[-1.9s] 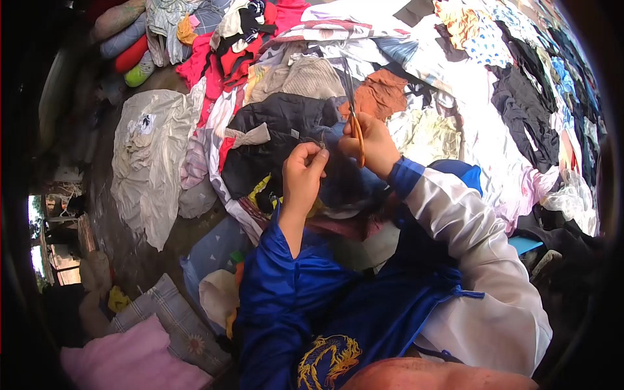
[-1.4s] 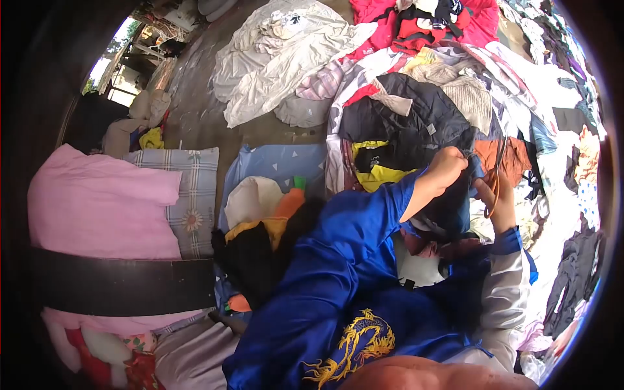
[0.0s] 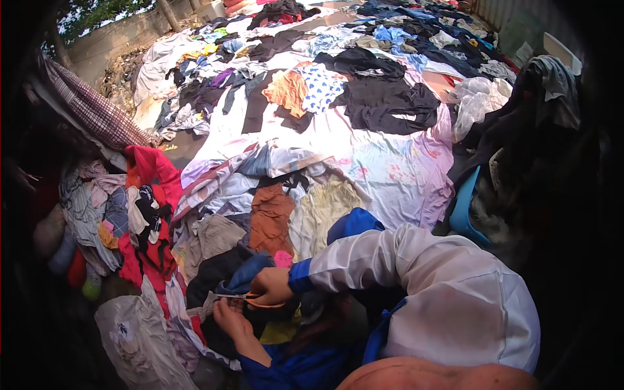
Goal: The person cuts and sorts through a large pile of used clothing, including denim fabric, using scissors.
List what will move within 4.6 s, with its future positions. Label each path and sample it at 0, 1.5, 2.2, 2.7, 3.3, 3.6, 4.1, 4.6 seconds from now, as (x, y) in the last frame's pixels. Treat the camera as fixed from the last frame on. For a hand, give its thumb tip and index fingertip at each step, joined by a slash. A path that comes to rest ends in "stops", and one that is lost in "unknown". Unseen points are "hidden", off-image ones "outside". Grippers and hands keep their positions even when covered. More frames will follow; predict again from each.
orange-handled scissors: (246, 298) (249, 301) (252, 306) (256, 308) (257, 292) (250, 292) (254, 301) (255, 299)
blue denim garment: (250, 276) (241, 290) (245, 288) (249, 282) (268, 275) (252, 279) (251, 283) (266, 277)
left hand: (223, 299)/(224, 297) (231, 301)/(235, 301) (230, 303)/(233, 303) (229, 301)/(233, 301) (245, 297)/(248, 299) (245, 297)/(250, 299) (232, 301)/(240, 302) (237, 301)/(239, 302)
right hand: (253, 306)/(264, 297) (246, 305)/(266, 310) (249, 311)/(267, 317) (252, 314)/(273, 318) (249, 295)/(264, 310) (245, 291)/(262, 306) (248, 305)/(269, 310) (247, 305)/(266, 314)

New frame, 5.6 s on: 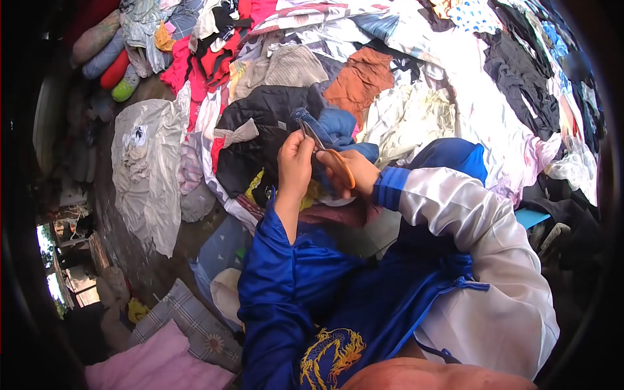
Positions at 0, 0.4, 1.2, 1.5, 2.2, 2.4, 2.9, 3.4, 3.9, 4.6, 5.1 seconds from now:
orange-handled scissors: (327, 152) (324, 152) (318, 170) (318, 174) (319, 159) (319, 155) (315, 151) (309, 160) (322, 141) (441, 77) (526, 250)
blue denim garment: (334, 133) (334, 132) (327, 140) (325, 141) (333, 134) (335, 133) (333, 133) (335, 137) (318, 140) (353, 160) (360, 162)
thin dark fabric strip: hidden hidden hidden hidden (289, 146) (289, 146) (283, 156) (279, 178) (272, 184) hidden hidden
left hand: (309, 139)/(314, 144) (307, 149)/(315, 146) (294, 154)/(300, 158) (294, 160)/(297, 165) (301, 151)/(311, 147) (301, 152)/(310, 152) (295, 163)/(301, 161) (280, 173)/(286, 176) (269, 179)/(276, 186) (274, 145)/(284, 126) (285, 145)/(300, 135)
right hand: (321, 153)/(330, 179) (320, 152)/(329, 176) (310, 176)/(329, 194) (311, 178)/(333, 189) (316, 158)/(323, 186) (317, 155)/(325, 183) (321, 146)/(319, 179) (319, 153)/(313, 189) (316, 167)/(328, 169) (417, 97)/(425, 87) (522, 249)/(526, 251)

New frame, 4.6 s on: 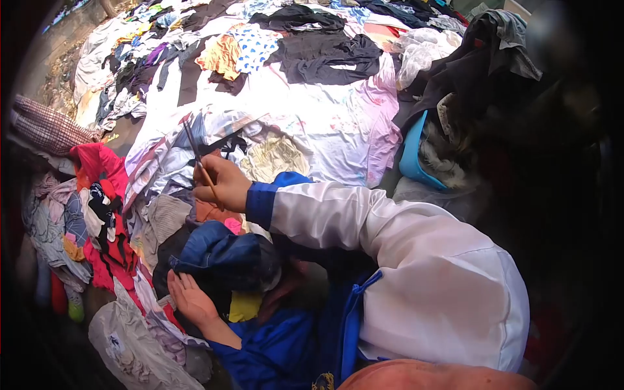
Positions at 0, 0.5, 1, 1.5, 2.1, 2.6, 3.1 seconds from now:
orange-handled scissors: (201, 166) (431, 154) hidden hidden hidden hidden hidden
blue denim garment: (224, 255) (236, 251) (241, 252) (235, 248) (212, 277) (199, 295) (182, 290)
left hand: (172, 287)/(169, 271) (180, 282)/(184, 268) (185, 283)/(189, 270) (188, 283)/(189, 271) (172, 303)/(172, 289) (169, 317)/(165, 310) (232, 301)/(188, 300)
right hand: (197, 195)/(200, 181) (428, 158)/(433, 154) (436, 160)/(442, 164) (437, 167)/(442, 165) (265, 174)/(260, 169) (199, 264)/(195, 258) (192, 282)/(184, 283)

